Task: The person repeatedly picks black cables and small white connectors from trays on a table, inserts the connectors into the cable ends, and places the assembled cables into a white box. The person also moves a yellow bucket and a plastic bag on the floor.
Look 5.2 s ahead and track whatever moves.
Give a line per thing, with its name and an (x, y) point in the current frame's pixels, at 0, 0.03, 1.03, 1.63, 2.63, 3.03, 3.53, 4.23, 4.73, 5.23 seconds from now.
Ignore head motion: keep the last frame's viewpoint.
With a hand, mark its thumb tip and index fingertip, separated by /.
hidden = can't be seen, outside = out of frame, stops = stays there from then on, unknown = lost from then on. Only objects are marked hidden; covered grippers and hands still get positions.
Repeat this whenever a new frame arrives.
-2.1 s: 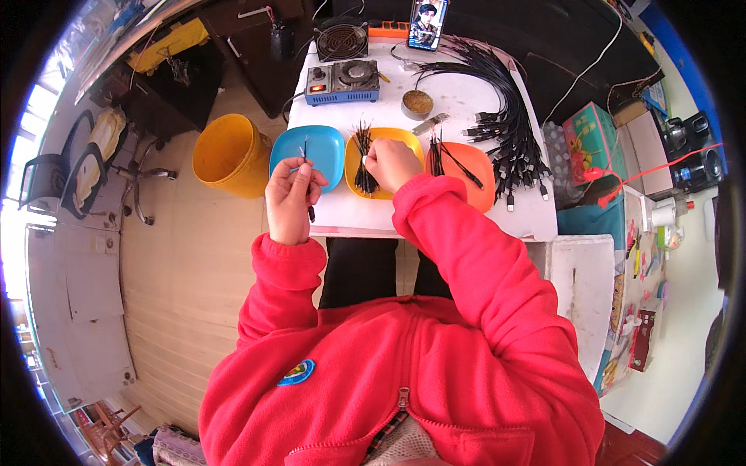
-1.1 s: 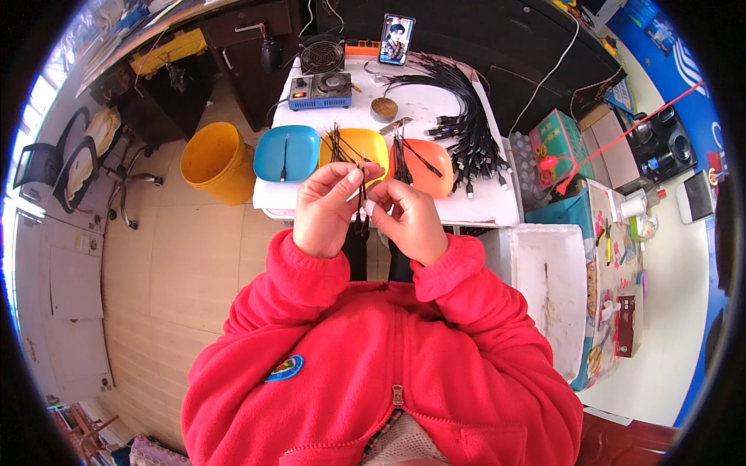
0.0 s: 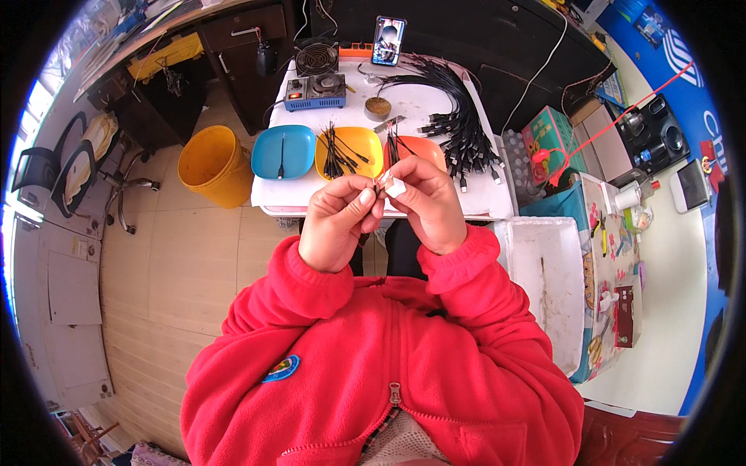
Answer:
short black connector cable: (377, 190) (377, 190) (372, 198) (354, 175) (360, 197) (368, 209) (388, 184) (396, 206) (392, 193) (385, 196)
short black connector cable: (380, 190) (380, 190) (375, 198) (356, 174) (364, 200) (370, 211) (389, 184) (398, 205) (394, 192) (387, 195)
short black connector cable: hidden hidden hidden (399, 153) (382, 177) (374, 208) (391, 183) (400, 205) (394, 193) (387, 196)
left hand: (367, 191)/(377, 191) (368, 191)/(377, 192) (368, 200)/(376, 198) (350, 177)/(358, 176) (350, 165)/(359, 162) (367, 172)/(375, 168) (378, 186)/(389, 186) (390, 208)/(399, 212) (386, 196)/(393, 201) (381, 197)/(387, 204)
right hand: (391, 185)/(388, 178) (392, 185)/(388, 178) (386, 189)/(375, 187) (403, 161)/(406, 164) (383, 185)/(387, 185) (379, 205)/(386, 204) (402, 179)/(398, 172) (404, 193)/(397, 191) (468, 121)/(474, 124) (465, 111)/(474, 112)

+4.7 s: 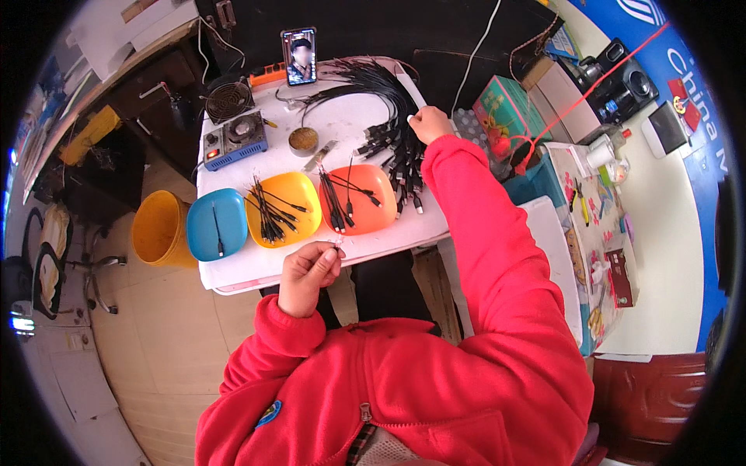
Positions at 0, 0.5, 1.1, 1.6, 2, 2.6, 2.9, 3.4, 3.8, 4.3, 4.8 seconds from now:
short black connector cable: (338, 247) (331, 254) (317, 255) (312, 297) (290, 303) (339, 345) (319, 291) (345, 284) (357, 277) (359, 293) (364, 301)
short black connector cable: (339, 247) (332, 253) (319, 255) (314, 297) (294, 302) hidden hidden hidden hidden hidden hidden
short black connector cable: (340, 246) (333, 252) (319, 252) (314, 294) (298, 304) hidden hidden hidden hidden hidden hidden
long black USB cable: hidden (408, 104) (422, 70) (452, 96) (324, 314) (345, 335) (331, 296) (350, 289) (360, 278) (361, 294) (365, 302)
left hand: (332, 253)/(341, 255) (326, 256)/(336, 260) (312, 246)/(323, 249) (308, 270)/(322, 272) (268, 268)/(285, 265) (327, 346)/(344, 349) (311, 293)/(324, 290) (336, 282)/(348, 280) (352, 288)/(359, 279) (350, 296)/(365, 299) (352, 302)/(369, 304)
right hand: (411, 121)/(418, 122) (405, 109)/(416, 107) (419, 65)/(424, 67) (438, 103)/(447, 109) (346, 318)/(349, 311) (339, 309)/(322, 293) (350, 285)/(352, 276) (373, 285)/(365, 267) (365, 284)/(378, 282) (376, 295)/(375, 287) (378, 292)/(371, 285)

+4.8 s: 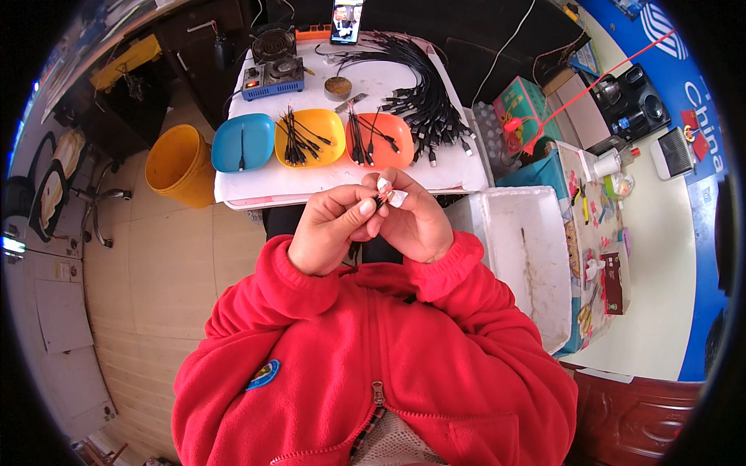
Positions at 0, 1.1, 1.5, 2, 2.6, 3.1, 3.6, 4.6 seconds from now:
short black connector cable: (379, 202) (374, 200) (369, 205) (374, 216) (384, 210) (386, 214) (380, 210) (373, 207)
left hand: (368, 201)/(383, 207) (366, 203)/(379, 211) (362, 212)/(372, 221) (364, 217)/(376, 227) (372, 225)/(377, 209) (373, 222)/(379, 212) (372, 220)/(374, 210) (367, 210)/(375, 211)
right hand: (393, 194)/(388, 188) (384, 180)/(392, 192) (413, 172)/(412, 183) (395, 214)/(390, 204) (402, 211)/(404, 205) (397, 212)/(390, 220) (390, 216)/(393, 207) (383, 208)/(384, 201)

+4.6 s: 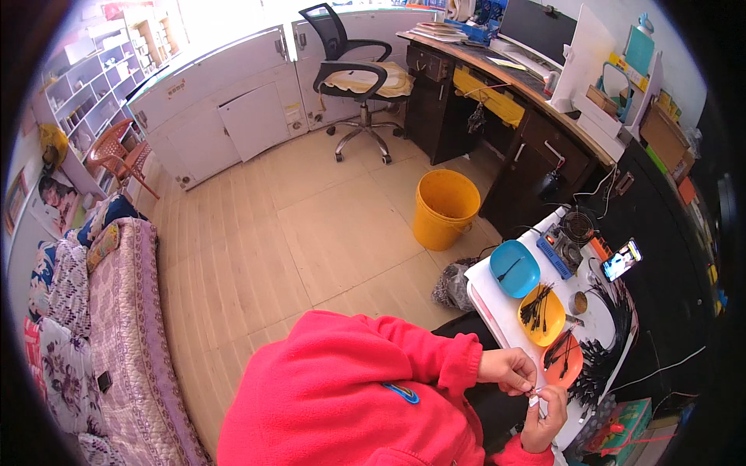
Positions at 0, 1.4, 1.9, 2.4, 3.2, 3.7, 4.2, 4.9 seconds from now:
short black connector cable: (532, 393) (520, 389) (518, 389) (517, 394) (516, 396) (519, 401) (518, 408) (571, 332)
long black USB cable: (532, 393) (521, 390) (519, 390) (518, 395) (516, 397) (519, 401) (518, 409) (543, 340)
left hand: (528, 391)/(528, 395) (517, 383)/(519, 390) (515, 385)/(518, 389) (512, 390)/(514, 395) (512, 390)/(515, 393) (518, 393)/(516, 403) (515, 402)/(518, 409) (566, 332)/(568, 330)
right hand: (535, 399)/(541, 397) (526, 399)/(535, 392) (526, 403)/(530, 396) (522, 406)/(534, 400) (518, 406)/(525, 403) (523, 407)/(532, 404) (519, 412)/(526, 410) (534, 390)/(528, 390)

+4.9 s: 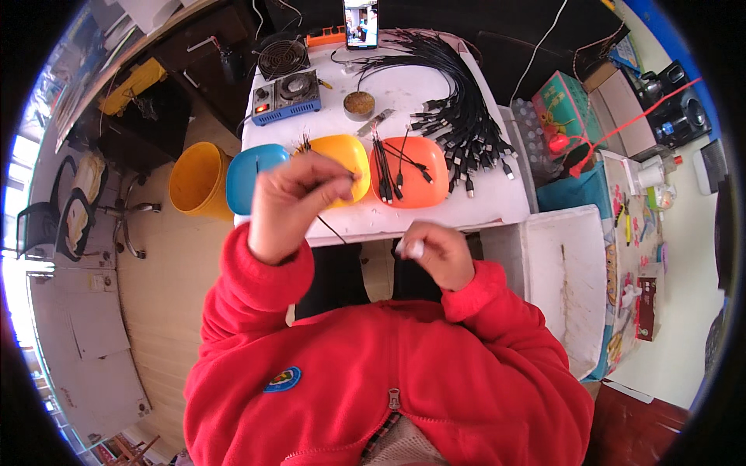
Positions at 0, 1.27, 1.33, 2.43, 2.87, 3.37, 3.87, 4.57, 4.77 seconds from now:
short black connector cable: (352, 177) hidden hidden hidden hidden (341, 198) (668, 310) hidden hidden
long black USB cable: (331, 228) hidden hidden (253, 240) (258, 239) (341, 198) (691, 299) (581, 255) (564, 249)
left hand: (346, 186)/(347, 180) (351, 101)/(351, 99) (348, 98)/(349, 95) (278, 90)/(280, 87) (280, 87)/(279, 84) (339, 207)/(327, 195) (361, 212)/(360, 167) (238, 190)/(238, 182) (241, 176)/(238, 175)
right hand: (405, 251)/(402, 253) (378, 279)/(375, 280) (377, 279)/(374, 279) (373, 277)/(368, 279) (373, 276)/(370, 277) (368, 263)/(359, 248) (653, 318)/(643, 302) (521, 263)/(524, 261) (557, 250)/(557, 261)

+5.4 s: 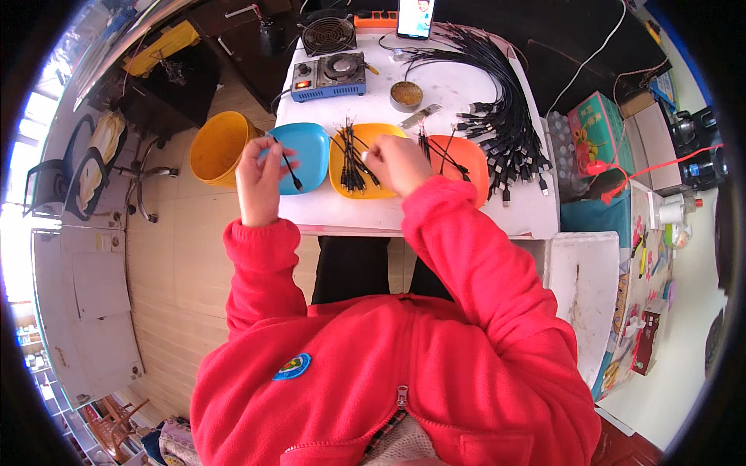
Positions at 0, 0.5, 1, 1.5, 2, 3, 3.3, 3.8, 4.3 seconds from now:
short black connector cable: (288, 165) (320, 208) (390, 232) (412, 246) (411, 246) (424, 258) (417, 235) (403, 209) (411, 242)
short black connector cable: (362, 146) (374, 189) (394, 216) (414, 223) (415, 223) (427, 240) (417, 228) (404, 205) (413, 227)
short black connector cable: (445, 153) (445, 153) (445, 153) (445, 153) (445, 153) (445, 153) (445, 153) (446, 157) (408, 260)
left hand: (277, 145)/(278, 144) (314, 180)/(324, 176) (386, 225)/(399, 211) (403, 254)/(414, 252) (402, 258)/(412, 254) (414, 269)/(429, 266) (412, 243)/(423, 238) (398, 213)/(408, 211) (411, 227)/(421, 212)
right hand: (369, 157)/(377, 160) (368, 183)/(375, 181) (398, 255)/(407, 250) (427, 255)/(426, 246) (427, 255)/(430, 247) (436, 247)/(429, 244) (439, 208)/(433, 200) (448, 142)/(452, 140) (418, 244)/(426, 240)

